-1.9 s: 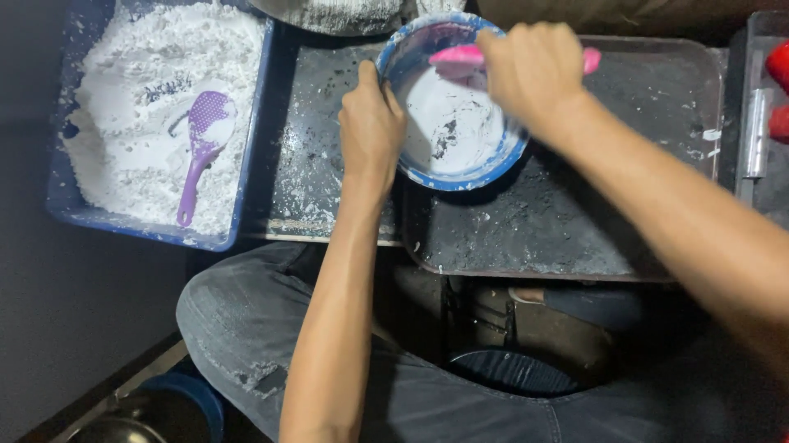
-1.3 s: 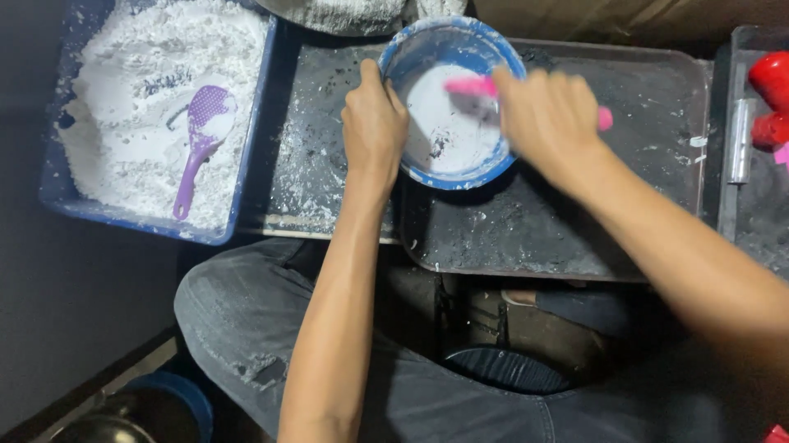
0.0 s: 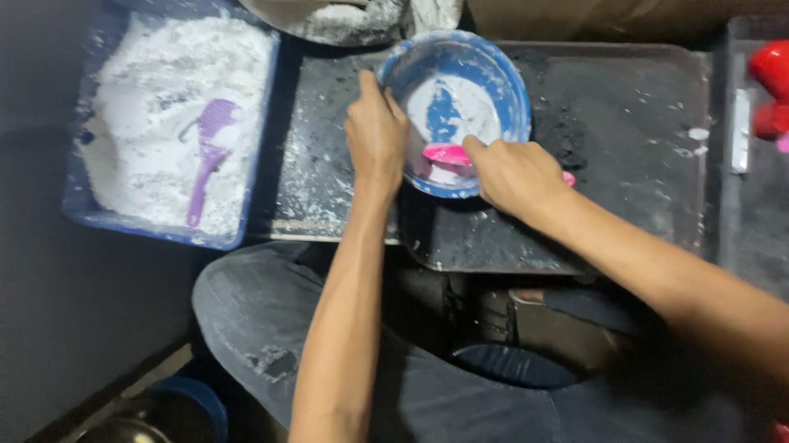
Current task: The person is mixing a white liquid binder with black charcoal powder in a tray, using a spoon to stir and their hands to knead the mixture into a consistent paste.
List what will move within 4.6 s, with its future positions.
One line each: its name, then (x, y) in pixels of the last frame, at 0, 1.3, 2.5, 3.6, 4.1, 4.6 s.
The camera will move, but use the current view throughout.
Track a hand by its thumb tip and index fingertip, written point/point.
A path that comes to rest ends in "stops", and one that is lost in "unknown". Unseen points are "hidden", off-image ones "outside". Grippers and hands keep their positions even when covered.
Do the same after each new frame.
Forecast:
pink plastic spoon: (469, 156) (456, 79) (495, 84) (489, 153) (482, 180) (524, 124)
left hand: (386, 94)/(378, 92) (385, 75)/(396, 90) (400, 80)/(396, 84) (400, 81)/(400, 84) (392, 86)/(389, 95) (393, 88)/(393, 93)
right hand: (494, 168)/(481, 154) (472, 92)/(466, 98) (508, 77)/(512, 80) (500, 168)/(503, 177) (502, 188)/(490, 161) (544, 137)/(538, 121)

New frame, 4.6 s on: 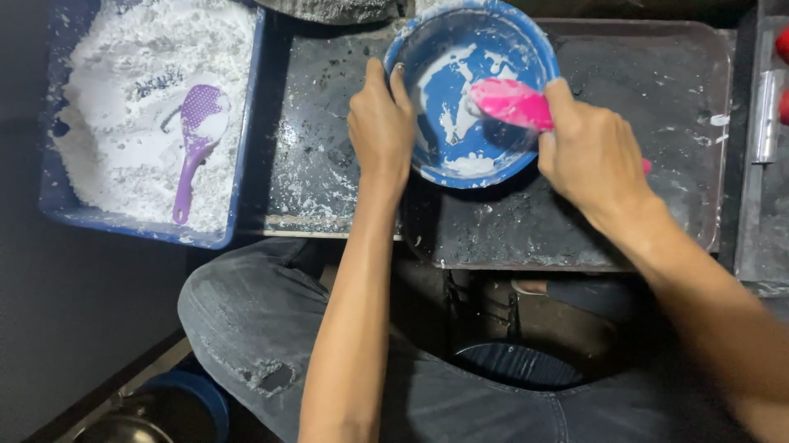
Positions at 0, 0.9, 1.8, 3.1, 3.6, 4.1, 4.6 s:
pink plastic spoon: (538, 112) (555, 84) (580, 81) (505, 42) (503, 46) (474, 53) (465, 103)
left hand: (392, 73)/(392, 78) (395, 74)/(392, 79) (397, 72)/(395, 78) (401, 69)/(408, 87) stops
right hand: (559, 126)/(553, 110) (582, 106)/(577, 82) (597, 101)/(600, 80) (530, 64)/(530, 66) (514, 70)/(523, 70) (490, 70)/(491, 62) (475, 110)/(480, 116)

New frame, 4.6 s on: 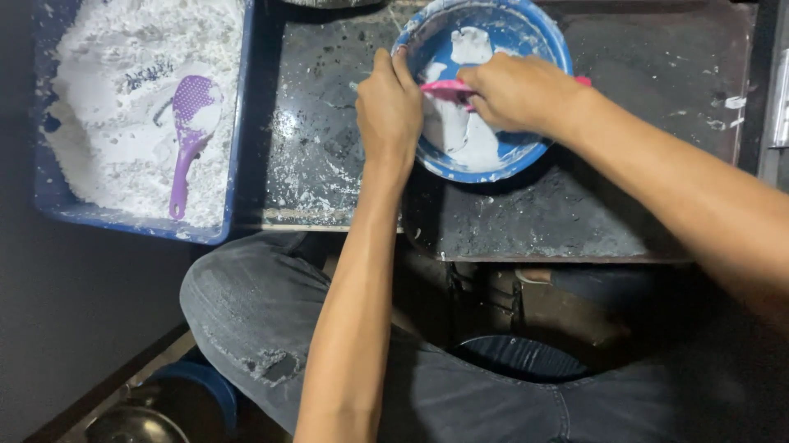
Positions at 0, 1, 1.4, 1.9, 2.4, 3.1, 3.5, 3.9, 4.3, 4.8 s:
pink plastic spoon: (466, 89) (528, 93) (514, 95) (519, 90) (512, 81) (521, 72) (518, 90) (518, 81) (522, 68) (512, 76)
left hand: (398, 56)/(410, 70) (417, 46)/(406, 64) (411, 38)/(404, 49) (411, 35)/(402, 44) stops
right hand: (476, 96)/(482, 102) (544, 104)/(552, 93) (547, 100)/(526, 103) (509, 104)/(504, 91) (526, 69)/(523, 77) (522, 90)/(499, 63) (506, 116)/(506, 80) (489, 107)/(499, 81) (536, 83)/(520, 71) (516, 74)/(498, 58)

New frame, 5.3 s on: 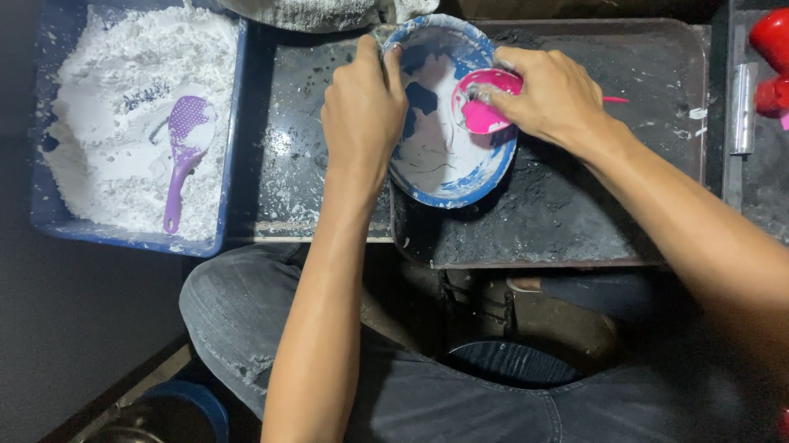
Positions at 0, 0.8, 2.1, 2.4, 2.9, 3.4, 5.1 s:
blue plastic bowl: (448, 111) (447, 110) (437, 91) (407, 76) (383, 84) (394, 81) (400, 82)
pink plastic spoon: (503, 94) (501, 90) (498, 79) (447, 108) (436, 92) stops
left hand: (389, 54)/(376, 65) (388, 51)/(377, 65) (372, 33)/(369, 56) (321, 19)/(324, 54) (300, 39)/(303, 73) (317, 41)/(318, 84) (321, 37)/(321, 75)
right hand: (477, 91)/(505, 92) (466, 102)/(485, 89) (499, 95)/(484, 66) (464, 67)/(433, 47) outside outside outside

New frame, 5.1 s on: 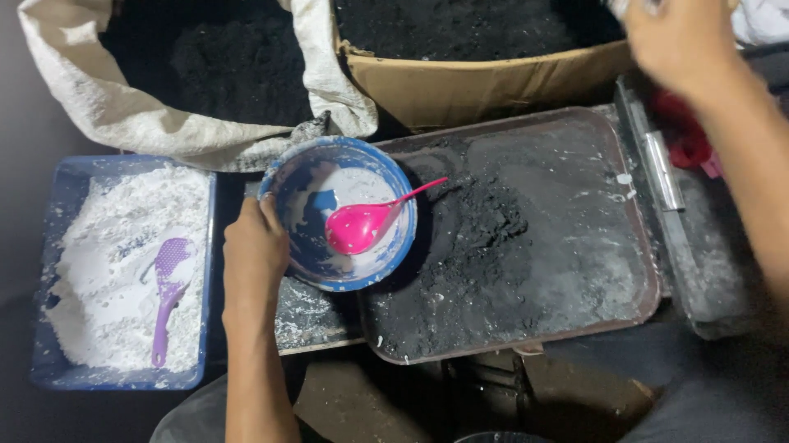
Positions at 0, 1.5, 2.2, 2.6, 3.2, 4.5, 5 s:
blue plastic bowl: (338, 214) (318, 215) (310, 216) (313, 213) (314, 212) stops
metal scoop: (619, 7) (561, 221) (493, 273) (533, 232) (511, 238) hidden hidden
left hand: (261, 199)/(269, 221) (241, 199)/(245, 227) (233, 200)/(240, 224) (236, 198)/(243, 222) (234, 199)/(242, 222) (236, 195)/(243, 219) (242, 192)/(245, 216)
right hand: (621, 12)/outside (595, 262)/(595, 244) (535, 302)/(520, 283) (570, 271)/(562, 254) (555, 277)/(536, 256) unknown

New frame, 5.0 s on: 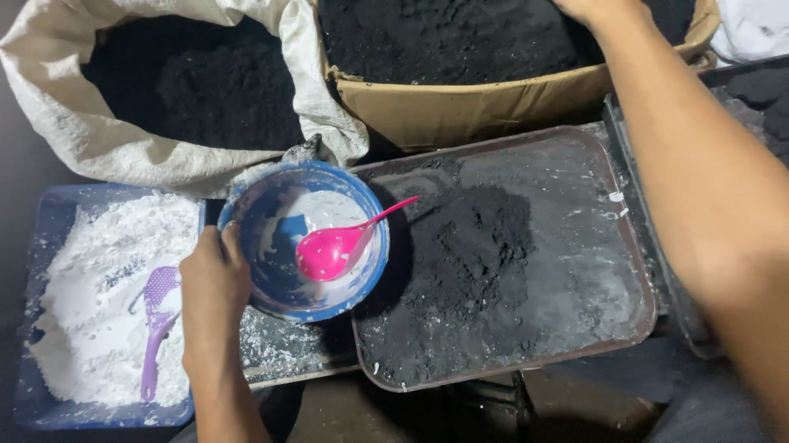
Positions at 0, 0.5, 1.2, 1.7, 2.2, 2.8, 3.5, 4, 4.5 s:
metal scoop: hidden hidden (558, 243) (544, 110) (551, 122) (559, 135) (557, 250) (588, 61) (536, 41)
left hand: (229, 230)/(233, 253) (235, 233)/(243, 260) (235, 238)/(241, 268) (234, 238)/(242, 266) (230, 236)/(243, 261) (236, 234)/(244, 263) (235, 237)/(243, 265) (246, 237)/(245, 265) (242, 238)/(245, 266)

